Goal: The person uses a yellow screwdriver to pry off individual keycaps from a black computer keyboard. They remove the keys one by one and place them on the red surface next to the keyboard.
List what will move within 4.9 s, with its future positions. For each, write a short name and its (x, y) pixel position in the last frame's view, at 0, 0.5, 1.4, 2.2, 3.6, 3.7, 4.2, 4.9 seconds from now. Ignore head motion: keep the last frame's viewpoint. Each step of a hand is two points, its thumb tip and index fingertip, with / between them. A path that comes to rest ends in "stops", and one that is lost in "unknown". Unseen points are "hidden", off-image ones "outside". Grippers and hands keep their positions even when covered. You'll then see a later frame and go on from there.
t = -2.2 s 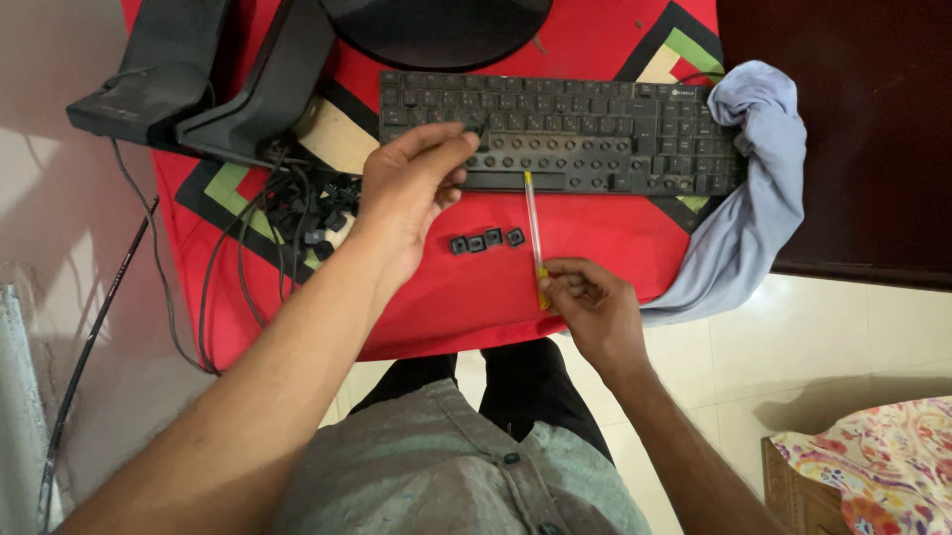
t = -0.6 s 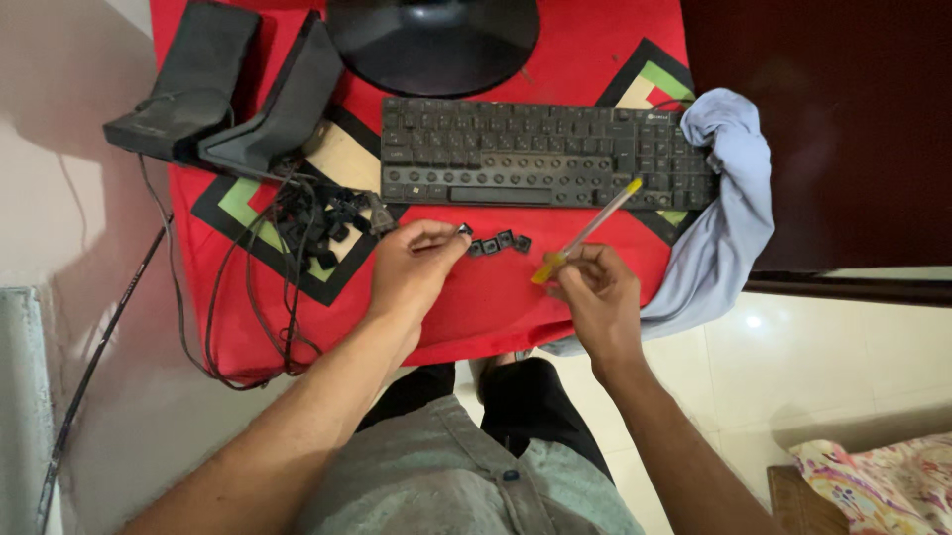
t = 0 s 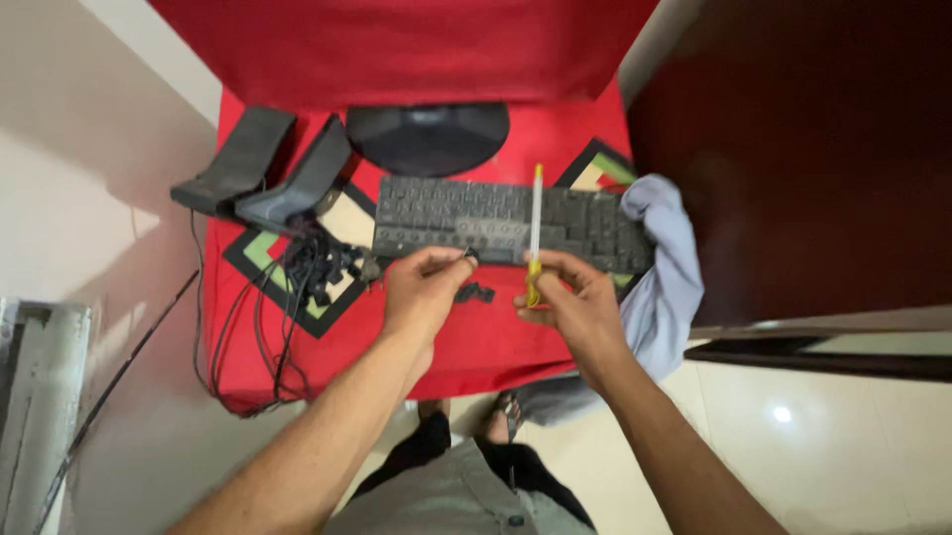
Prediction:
yellow and clear pen-like screwdriver: (535, 236) (527, 176) (519, 160) (519, 168) (511, 194) (512, 191) (474, 249) (478, 270)
black keycap: (472, 254) (484, 225) (499, 209) (502, 217) (464, 229) (465, 223) (457, 266) (471, 289)
left hand: (470, 263)/(467, 261) (482, 233)/(483, 234) (491, 213)/(498, 214) (497, 220)/(502, 219) (463, 237)/(466, 236) (463, 234)/(462, 231) (454, 276)/(456, 272) (439, 318)/(443, 303)
right hand: (541, 274)/(527, 259) (533, 222)/(517, 217) (512, 197)/(507, 189) (515, 201)/(511, 186) (499, 228)/(495, 214) (496, 226)/(491, 212) (471, 276)/(467, 260) (477, 295)/(479, 280)

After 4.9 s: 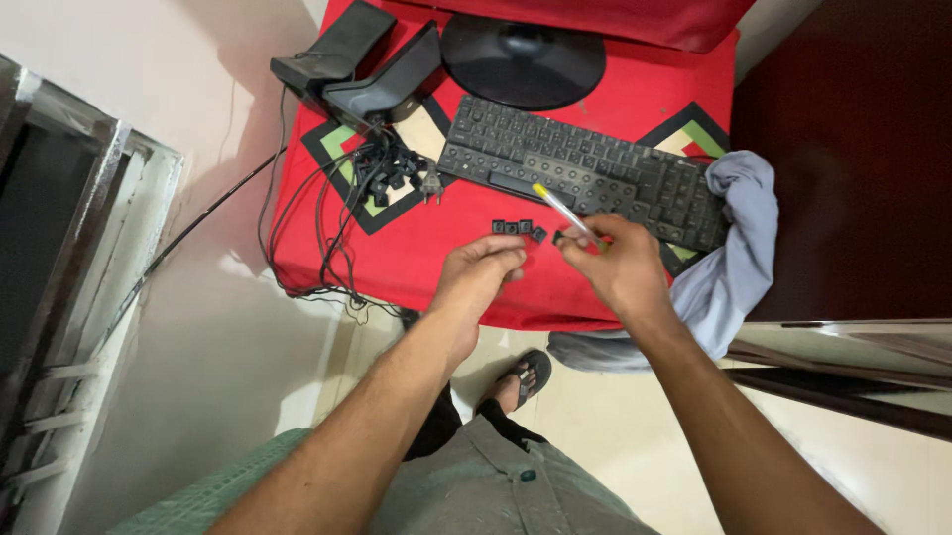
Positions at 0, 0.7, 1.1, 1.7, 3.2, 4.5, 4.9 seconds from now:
yellow and clear pen-like screwdriver: (573, 218) (558, 233) (547, 230) (608, 235) (536, 205) (520, 213) (520, 217)
left hand: (518, 258)/(524, 245) (495, 262)/(494, 250) (495, 255)/(492, 240) (492, 245)/(495, 234) (498, 244)/(504, 189) (492, 244)/(507, 182) (492, 246)/(513, 189)
right hand: (565, 245)/(570, 231) (559, 249)/(565, 246) (548, 252)/(554, 232) (600, 257)/(587, 240) (539, 213)/(536, 194) (515, 219)/(529, 222) (517, 220)/(525, 222)

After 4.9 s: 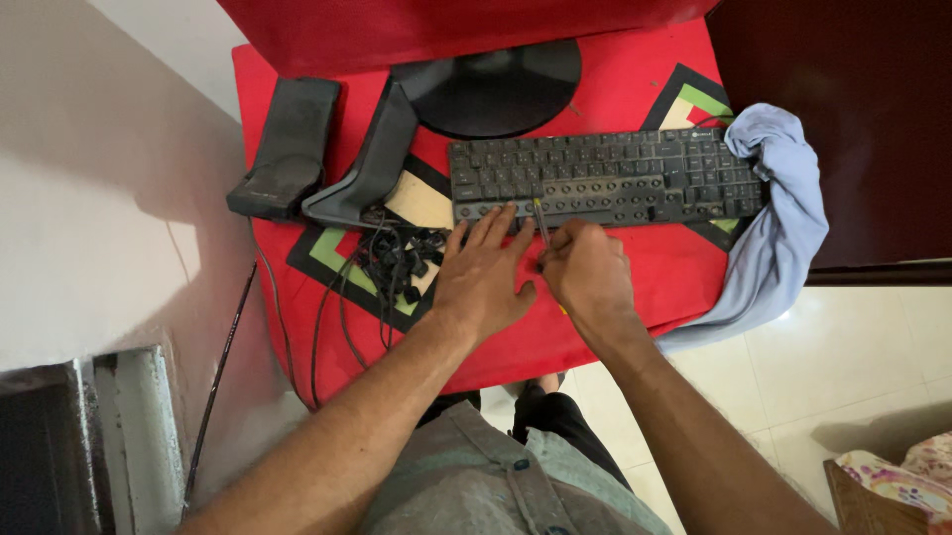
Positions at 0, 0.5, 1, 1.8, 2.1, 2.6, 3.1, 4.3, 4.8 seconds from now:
yellow and clear pen-like screwdriver: (547, 250) (549, 247) (550, 246) (567, 246) (581, 232) (580, 225) (572, 220) (550, 223) (536, 239)
left hand: (529, 290)/(526, 219) (534, 268)/(532, 205) (537, 262)/(543, 190) (540, 256)/(550, 210) (563, 262)/(568, 233) (577, 222)/(586, 230) (566, 217)/(580, 222) (545, 221)/(559, 223) (530, 234)/(547, 240)
right hand: (547, 255)/(554, 253) (548, 256)/(554, 255) (554, 248)/(558, 248) (575, 253)/(574, 242) (587, 243)/(592, 236) (599, 242)/(597, 226) (650, 186)/(645, 181) (683, 91)/(680, 84) (671, 94)/(669, 83)

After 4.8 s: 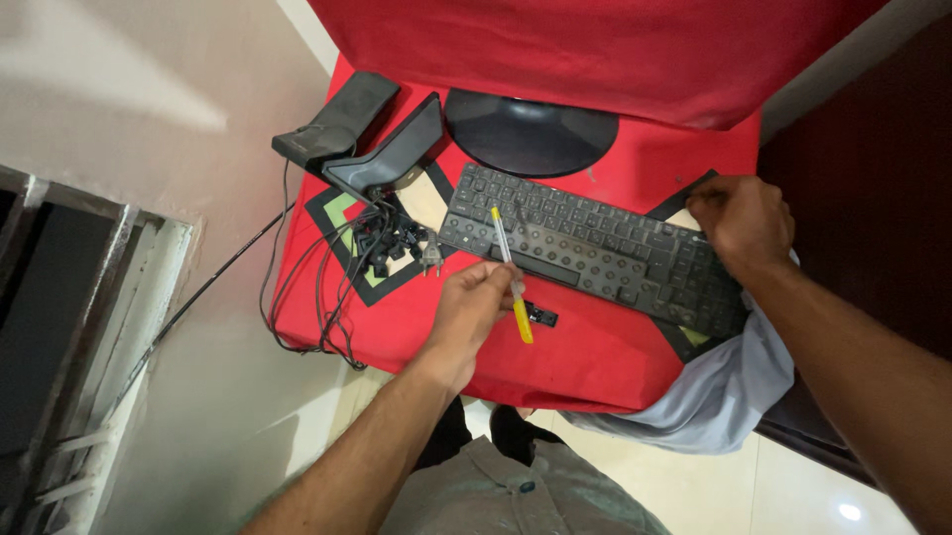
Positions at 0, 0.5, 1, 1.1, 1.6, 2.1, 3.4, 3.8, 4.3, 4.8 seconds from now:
yellow and clear pen-like screwdriver: (512, 275) (501, 276) (491, 275) (489, 275) (466, 279) (472, 279) (469, 278) (465, 277) (472, 283) (494, 278)
black keycap: hidden hidden hidden hidden (656, 208) (556, 299) (555, 318) (564, 325) stops
left hand: (508, 268)/(522, 280) (495, 269)/(511, 280) (485, 271)/(500, 278) (483, 269)/(498, 276) (460, 275)/(474, 280) (468, 273)/(480, 284) (466, 271)/(476, 285) (463, 271)/(473, 283) (472, 280)/(477, 296) (493, 275)/(500, 287)
right hand: (693, 203)/(697, 194) (691, 196)/(697, 188) (698, 198)/(704, 188) (702, 198)/(708, 188) (662, 216)/(666, 207) (559, 308)/(566, 296) (534, 328)/(541, 304) (534, 327)/(544, 312) (554, 334)/(567, 305) (551, 329)/(555, 305)

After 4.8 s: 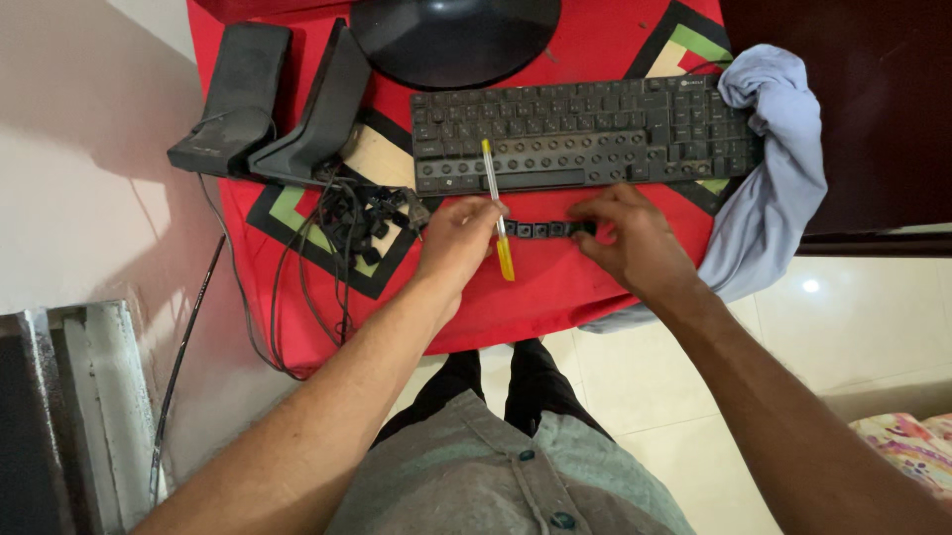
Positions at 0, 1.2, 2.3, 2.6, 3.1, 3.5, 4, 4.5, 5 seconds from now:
yellow and clear pen-like screwdriver: (498, 211) (530, 199) (508, 211) (503, 214) stops
left hand: (496, 209)/(508, 218) (486, 218)/(486, 198) (487, 242)/(485, 179) (487, 247)/(485, 179) (490, 242)/(486, 167) (488, 247)/(488, 164) stops
right hand: (579, 239)/(574, 214) (534, 209)/(539, 201) (507, 221)/(512, 213) (496, 225)/(503, 219) (493, 233)/(508, 214) stops

